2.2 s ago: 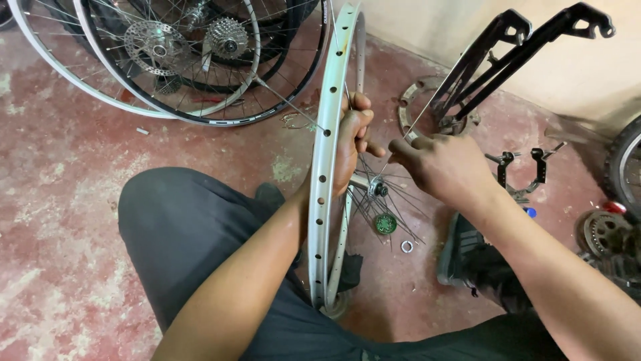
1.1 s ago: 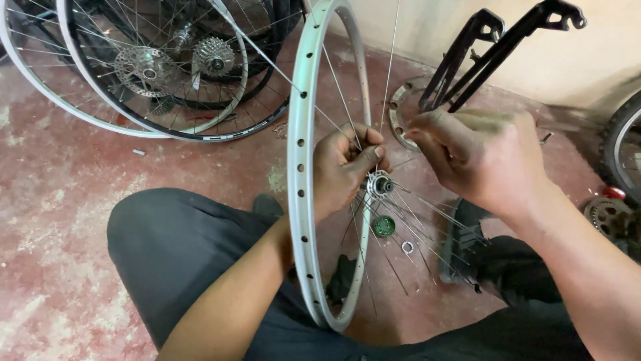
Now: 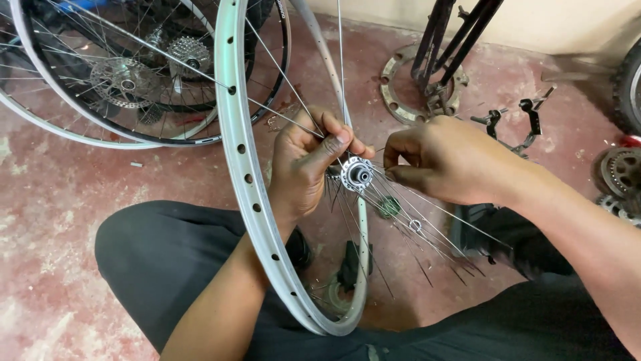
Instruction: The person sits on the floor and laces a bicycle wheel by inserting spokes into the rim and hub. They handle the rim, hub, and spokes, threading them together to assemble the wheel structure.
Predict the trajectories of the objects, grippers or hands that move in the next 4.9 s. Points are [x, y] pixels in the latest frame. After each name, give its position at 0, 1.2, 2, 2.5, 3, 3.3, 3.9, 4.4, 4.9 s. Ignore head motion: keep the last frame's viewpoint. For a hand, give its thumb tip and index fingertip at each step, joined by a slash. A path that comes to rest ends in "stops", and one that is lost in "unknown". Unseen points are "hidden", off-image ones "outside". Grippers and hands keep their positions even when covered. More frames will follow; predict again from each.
silver bicycle rim: [240, 160] [217, 164] [207, 163] [223, 162] [237, 163] [249, 166] [273, 172] [301, 161] [317, 162]
silver wheel hub with loose spokes: [356, 174] [343, 169] [346, 181] [348, 182] [351, 180] [356, 187] [352, 190] [349, 165] [352, 177]
left hand: [349, 140]/[336, 134] [324, 136]/[305, 130] [320, 130]/[306, 137] [327, 133]/[307, 139] [333, 137]/[315, 132] [341, 135]/[332, 130] [351, 136]/[346, 116] [351, 118]/[342, 112] [362, 128]/[361, 138]
right hand: [399, 180]/[404, 176] [392, 139]/[411, 137] [376, 183]/[357, 178] [392, 186]/[403, 192] [421, 98]/[402, 79] [401, 100]/[376, 83] [373, 110]/[349, 82] [346, 86]/[350, 91] [353, 85]/[354, 106]

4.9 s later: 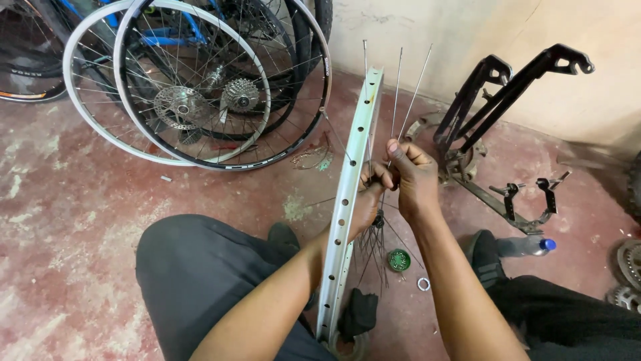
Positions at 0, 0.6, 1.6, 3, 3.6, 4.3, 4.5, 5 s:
silver bicycle rim: [346, 201] [343, 202] [370, 205] [363, 172] [362, 172] stops
silver wheel hub with loose spokes: [377, 220] [380, 217] [398, 201] [394, 202] [392, 201] [390, 203] stops
left hand: [391, 177]/[390, 186] [396, 183]/[383, 140] [401, 184]/[373, 120] [376, 178]/[367, 110] [376, 179]/[366, 114] [374, 180]/[360, 124] stops
right hand: [391, 140]/[389, 157] [409, 137]/[407, 159] [421, 136]/[419, 153] [409, 146]/[411, 156] [406, 147]/[408, 158] [403, 150]/[404, 157] [401, 151]/[403, 160] [398, 153]/[405, 166]

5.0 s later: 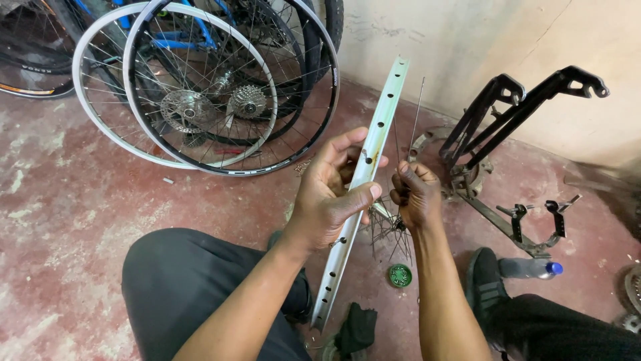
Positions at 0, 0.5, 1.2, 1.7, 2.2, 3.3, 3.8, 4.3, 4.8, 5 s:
silver bicycle rim: [361, 187] [361, 190] [360, 178] [352, 179] [350, 178] [343, 182] [332, 188] [336, 190] stops
silver wheel hub with loose spokes: [389, 217] [388, 218] [384, 216] [380, 215] [380, 215] [371, 215] [361, 217] [359, 216] [358, 218] [363, 221]
left hand: [374, 195]/[365, 133] [379, 197]/[365, 144] [380, 179]/[368, 123] [369, 178]/[360, 123] [367, 177]/[358, 123] [356, 179]/[347, 125] [354, 168]/[338, 130] [361, 174]/[347, 130] [358, 179]/[345, 132] [362, 188]/[345, 135]
right hand: [403, 165]/[408, 179] [399, 165]/[406, 182] [395, 170]/[400, 185] [392, 169]/[400, 187] [391, 170]/[399, 188] [384, 172]/[392, 189] [370, 177]/[378, 191] [369, 179]/[378, 192] [370, 182]/[377, 195] [374, 183]/[381, 197]

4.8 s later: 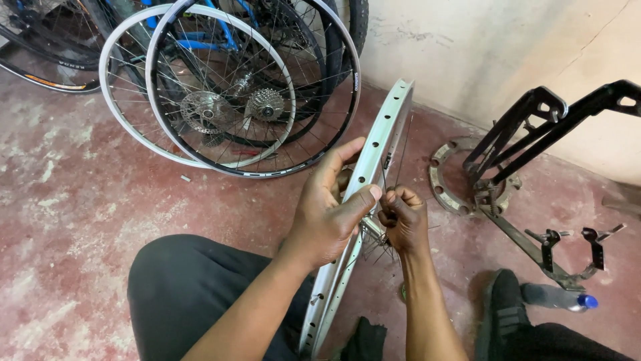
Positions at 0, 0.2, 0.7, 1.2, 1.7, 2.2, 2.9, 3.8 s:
silver bicycle rim: [354, 201] [358, 200] [363, 208] [349, 202] [340, 202] [341, 200] [345, 202] [350, 202]
left hand: [377, 193]/[366, 143] [380, 203]/[365, 147] [364, 245]/[362, 185] [348, 245]/[342, 194] [341, 240]/[332, 192] [341, 241]/[331, 192] [341, 248]/[338, 194] [349, 246]/[345, 193]
right hand: [388, 192]/[394, 206] [391, 194]/[398, 208] [394, 209]/[400, 215] [384, 214]/[387, 216] [380, 212]/[382, 214] [388, 227]/[389, 228] [389, 224]/[388, 227] [377, 201]/[372, 205]

